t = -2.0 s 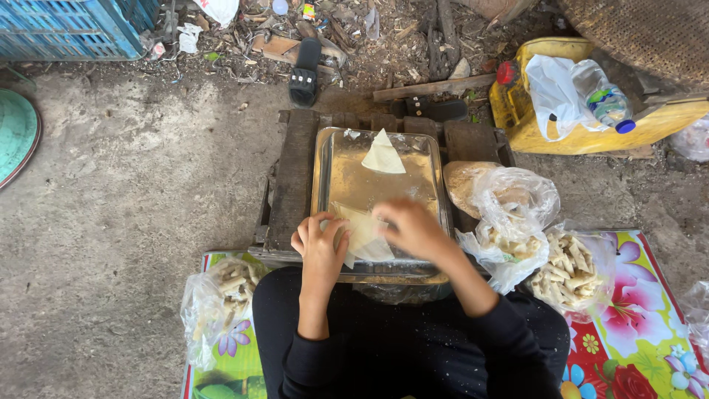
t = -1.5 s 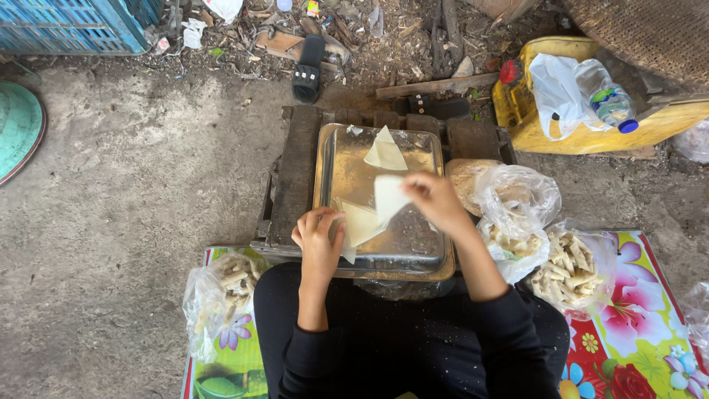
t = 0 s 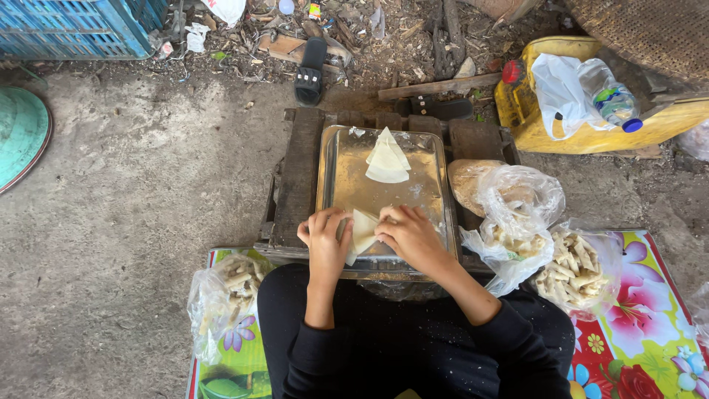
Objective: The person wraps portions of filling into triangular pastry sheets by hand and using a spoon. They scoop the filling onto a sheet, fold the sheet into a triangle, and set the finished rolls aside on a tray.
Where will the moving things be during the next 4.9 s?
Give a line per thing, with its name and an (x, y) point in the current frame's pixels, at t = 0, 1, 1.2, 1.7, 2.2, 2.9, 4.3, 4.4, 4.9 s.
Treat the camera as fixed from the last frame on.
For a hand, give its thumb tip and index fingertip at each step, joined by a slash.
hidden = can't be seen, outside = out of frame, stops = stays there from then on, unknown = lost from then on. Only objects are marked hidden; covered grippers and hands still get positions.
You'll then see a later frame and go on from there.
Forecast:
triangular pastry sheet: (364, 228) (388, 175) (393, 150) (386, 169) stops
triangular pastry sheet: hidden (366, 229) (366, 229) (366, 229) (366, 229) (366, 229) (376, 201) (381, 197) (386, 190)
left hand: (352, 224)/(348, 216) (384, 176)/(382, 167) (384, 155)/(383, 148) (373, 162)/(374, 155) (368, 189)/(370, 184) (351, 212)/(350, 198) (350, 222)/(347, 205) (353, 221)/(350, 204) (360, 227)/(363, 212)
right hand: (377, 238)/(377, 232) (395, 177)/(393, 172) (406, 158)/(403, 149) (401, 169)/(398, 166) (401, 185)/(397, 180) (398, 210)/(393, 201) (389, 202)/(386, 190) (390, 202)/(392, 189) (384, 236)/(385, 209)

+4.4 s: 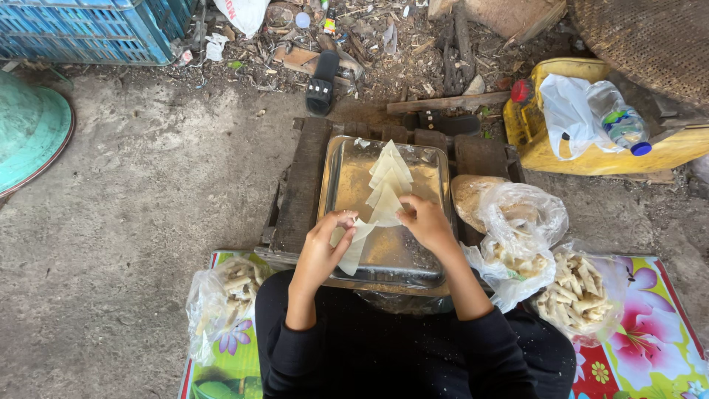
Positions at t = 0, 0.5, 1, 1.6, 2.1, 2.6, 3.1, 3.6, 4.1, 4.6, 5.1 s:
triangular pastry sheet: (357, 236) (363, 240) (398, 222) stops
triangular pastry sheet: hidden hidden (332, 243) (332, 243) (353, 252) (381, 251) (401, 230) (400, 244) stops
left hand: (356, 229)/(353, 212) (363, 235)/(366, 220) (385, 238)/(384, 220) (383, 249)/(382, 241) (356, 243)/(353, 224) (367, 256)/(365, 243) (390, 239)/(389, 234) (383, 258)/(384, 253) (395, 267)/(400, 256) (365, 260)/(369, 256) (368, 247)/(369, 233)
right hand: (395, 213)/(398, 200) (387, 246)/(389, 219) (412, 225)/(416, 223) (414, 217)/(418, 216) (420, 226)/(428, 217) (383, 257)/(384, 240) (415, 231)/(415, 225) (503, 260)/(497, 244) (533, 285)/(532, 261) (528, 280)/(522, 269) (513, 285)/(513, 260)

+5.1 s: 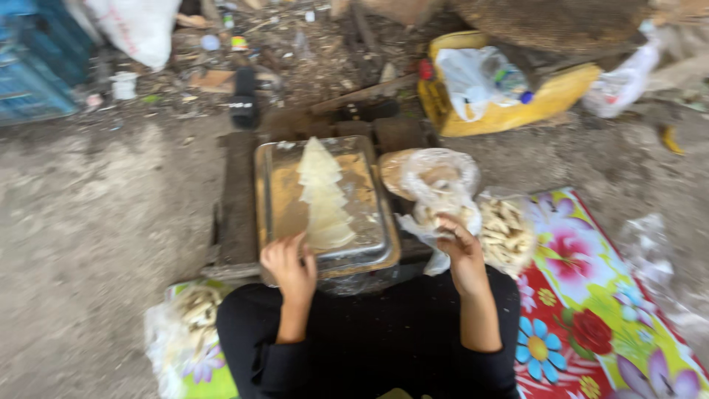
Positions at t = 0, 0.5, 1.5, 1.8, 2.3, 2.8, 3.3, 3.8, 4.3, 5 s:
left hand: (305, 246)/(301, 233) (317, 227)/(308, 207) (317, 226)/(308, 208) (315, 226)/(308, 208) (317, 225)/(309, 210) (315, 225)/(308, 209) (316, 224)/(309, 208) (317, 224)/(309, 206) (307, 194)/(300, 173) (310, 184)/(306, 169)
right hand: (442, 246)/(436, 224) (343, 221)/(323, 212) (359, 220)/(324, 215) (349, 206)/(315, 199) (345, 214)/(316, 210) (341, 187)/(311, 189) (333, 163)/(307, 168) (343, 158)/(305, 152) (345, 159)/(305, 153) (350, 123)/(327, 103)

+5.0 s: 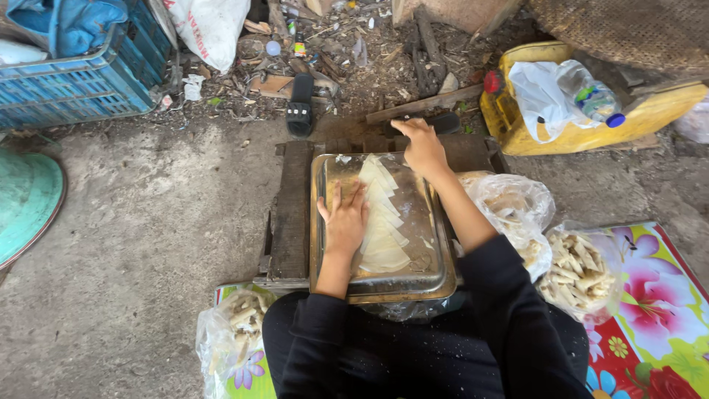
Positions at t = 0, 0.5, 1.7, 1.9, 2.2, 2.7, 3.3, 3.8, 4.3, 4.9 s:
triangular pastry sheet: (378, 191) (378, 191) (378, 191) (378, 191) (378, 191) (378, 191) (378, 191) (369, 153) (382, 195) (345, 240)
left hand: (366, 204)/(362, 187) (361, 206)/(359, 193) (357, 212)/(360, 200) (357, 213)/(360, 199) (356, 212)/(360, 200) (348, 234)/(347, 216) (373, 268)/(364, 249) (370, 267)/(362, 247) (365, 253)/(353, 233) (340, 242)/(329, 241)
right hand: (414, 142)/(391, 120) (531, 280)/(510, 256) (388, 194)/(368, 176) (397, 183)/(377, 165) (393, 182)/(365, 172) (410, 240)/(380, 226) (378, 233)/(367, 216) (377, 158)/(371, 149) (390, 206)/(379, 189) (500, 216)/(491, 202)

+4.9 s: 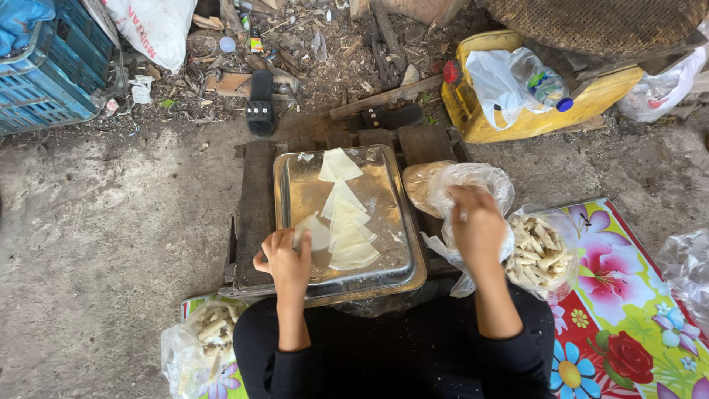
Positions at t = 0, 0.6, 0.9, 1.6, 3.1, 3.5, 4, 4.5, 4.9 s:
triangular pastry sheet: (312, 233) (306, 210) (302, 230) (294, 239) stops
left hand: (307, 235)/(297, 234) (312, 225)/(298, 199) (294, 244)/(284, 223) (336, 275)/(327, 264) (336, 270)/(326, 264) (332, 270)/(329, 269) (332, 270)/(330, 269) (327, 273)/(320, 270) (338, 266)/(334, 258)
right hand: (460, 198)/(450, 185) (484, 202)/(486, 199) (481, 209)/(479, 206) (498, 236)/(490, 236) (483, 225)/(495, 212) (392, 262)/(397, 249) (365, 267)/(368, 262) (368, 263)/(370, 245) (363, 268)/(363, 249)

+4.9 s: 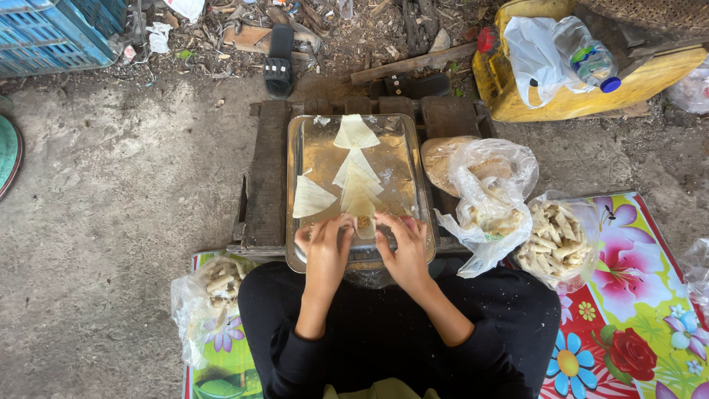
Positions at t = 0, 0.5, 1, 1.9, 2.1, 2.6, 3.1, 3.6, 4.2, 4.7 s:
triangular pastry sheet: (363, 223) (361, 215) (358, 215) (359, 207) (358, 208) (359, 204) (359, 201) (357, 199) (356, 190) (355, 185)
left hand: (351, 230)/(347, 222) (355, 239)/(357, 229) (352, 216)/(353, 214) (357, 213)/(355, 211) (356, 213)/(355, 211) (357, 211)/(355, 205) (354, 206)/(354, 203) (354, 211)/(355, 200) (353, 211)/(349, 192) (353, 208)/(347, 192)
right hand: (376, 235)/(377, 216) (371, 236)/(366, 218) (366, 222)/(365, 215) (363, 207)/(365, 205) (360, 215)/(365, 211) (363, 205)/(364, 203) (367, 202)/(364, 199) (363, 205)/(363, 201) (366, 191)/(361, 188) (364, 178)/(369, 165)

